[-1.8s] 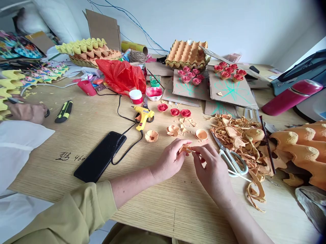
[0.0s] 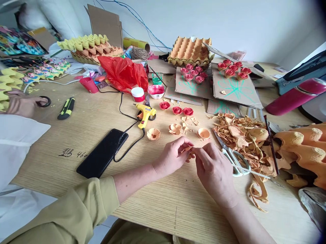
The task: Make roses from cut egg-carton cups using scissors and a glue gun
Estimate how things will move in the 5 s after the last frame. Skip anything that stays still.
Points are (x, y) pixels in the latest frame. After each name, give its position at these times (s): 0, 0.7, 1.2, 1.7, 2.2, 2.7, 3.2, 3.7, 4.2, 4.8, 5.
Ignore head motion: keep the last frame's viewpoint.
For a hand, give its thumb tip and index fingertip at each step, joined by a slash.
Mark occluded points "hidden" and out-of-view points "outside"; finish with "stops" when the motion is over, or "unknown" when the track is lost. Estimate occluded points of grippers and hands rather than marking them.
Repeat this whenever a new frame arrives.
orange egg-carton petal cup: (191, 152) (189, 150) (189, 153) (190, 152) (190, 152) (190, 152) (186, 145) (189, 148) (188, 150) (190, 151) (190, 152)
thin wooden skewer: (234, 167) (229, 165) (232, 165) (234, 165) (234, 166) (233, 164) (226, 163) (229, 166) (229, 165) (232, 165) (236, 166)

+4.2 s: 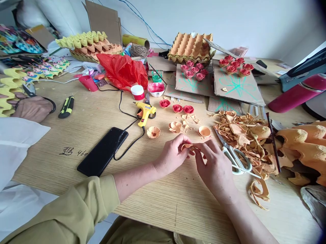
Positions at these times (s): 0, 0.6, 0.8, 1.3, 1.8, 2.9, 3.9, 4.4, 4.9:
thin wooden skewer: (229, 163) (233, 163) (236, 164) (237, 164) (236, 163) (236, 163) (229, 162) (230, 165) (231, 164)
left hand: (193, 147)/(191, 147) (194, 148)/(190, 147) (196, 149)/(190, 148) (195, 149)/(192, 149) (194, 148)/(193, 148) (193, 149)/(190, 150) (192, 148)/(196, 140) (194, 154)/(196, 144) (191, 152)/(195, 145)

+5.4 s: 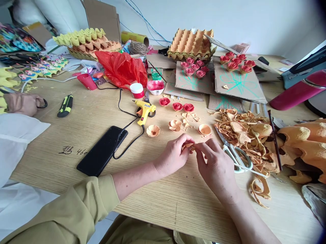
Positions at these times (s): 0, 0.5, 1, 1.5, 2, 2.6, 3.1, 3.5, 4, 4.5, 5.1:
orange egg-carton petal cup: (189, 147) (189, 146) (189, 145) (189, 145) (189, 145) (188, 144) (189, 145) (190, 144) (189, 145) (183, 143) (185, 146)
thin wooden skewer: (233, 163) (234, 162) (230, 159) (229, 159) (230, 158) (229, 158) (230, 158) (230, 157) (233, 157) (233, 158) (254, 163)
left hand: (190, 147)/(194, 146) (191, 146)/(193, 145) (192, 145)/(193, 145) (194, 144)/(193, 146) (194, 144)/(193, 145) (193, 143)/(193, 145) (194, 144)/(192, 144) (196, 143)/(191, 144) (194, 145)/(191, 145) (187, 144)/(189, 142) (187, 154)/(191, 142)
right hand: (198, 149)/(194, 149) (198, 149)/(192, 147) (198, 147)/(194, 146) (198, 147)/(194, 146) (199, 147)/(194, 145) (199, 146)/(193, 146) (199, 146)/(193, 145) (199, 146)/(193, 144) (198, 147)/(193, 146) (201, 148)/(197, 148) (223, 147)/(222, 148)

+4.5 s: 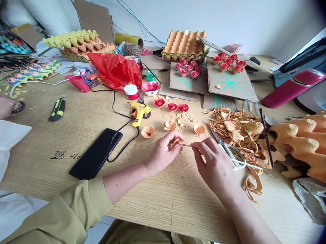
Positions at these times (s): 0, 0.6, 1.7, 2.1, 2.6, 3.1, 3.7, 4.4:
orange egg-carton petal cup: (178, 144) (180, 146) (181, 156) stops
thin wooden skewer: (226, 157) (246, 160) (237, 156) (223, 169) (210, 166) (213, 169) (237, 156) hidden
left hand: (182, 144)/(183, 142) (181, 154)/(185, 142) (185, 161)/(188, 153) (184, 161)/(187, 152) (183, 160)/(187, 151) (183, 160)/(187, 151) (185, 164)/(187, 149) (189, 163)/(186, 145)
right hand: (195, 148)/(191, 148) (217, 146)/(216, 147) (212, 141)/(208, 139) (196, 145)/(194, 146) (213, 166)/(212, 170) (222, 169)/(220, 174) (247, 167)/(249, 173) (214, 152)/(217, 153)

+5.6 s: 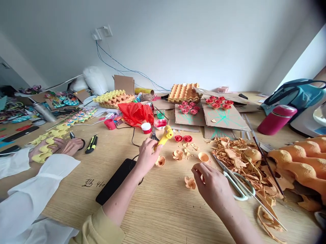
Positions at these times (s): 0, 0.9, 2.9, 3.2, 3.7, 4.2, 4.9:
yellow hot glue gun: (165, 137) (181, 144) (160, 143) (162, 142) (158, 140) (159, 144) (161, 145)
white glue stick: hidden hidden hidden (230, 131) (198, 170) (208, 157) (204, 165)
left hand: (160, 145)/(159, 147) (174, 156)/(173, 159) (159, 153)/(160, 154) (161, 154)/(163, 153) (160, 158)/(161, 154) (164, 160)/(168, 157) (165, 160)/(168, 159)
right hand: (195, 170)/(196, 176) (193, 168)/(187, 169) unknown

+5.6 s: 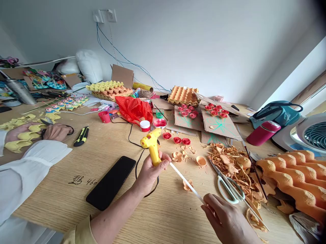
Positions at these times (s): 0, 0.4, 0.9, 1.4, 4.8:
yellow hot glue gun: (152, 144) (152, 145) (151, 143) (145, 141) (149, 140)
white glue stick: (186, 182) (187, 184) (261, 130) hidden hidden
left hand: (169, 161)/(161, 160) (172, 163)/(161, 162) (165, 156)/(158, 158) (158, 153)/(155, 156) (156, 149)/(157, 151)
right hand: (203, 205)/(208, 214) (204, 206)/(209, 215) (264, 147)/(268, 152) (246, 138)/(249, 138) (194, 139)/(194, 136)

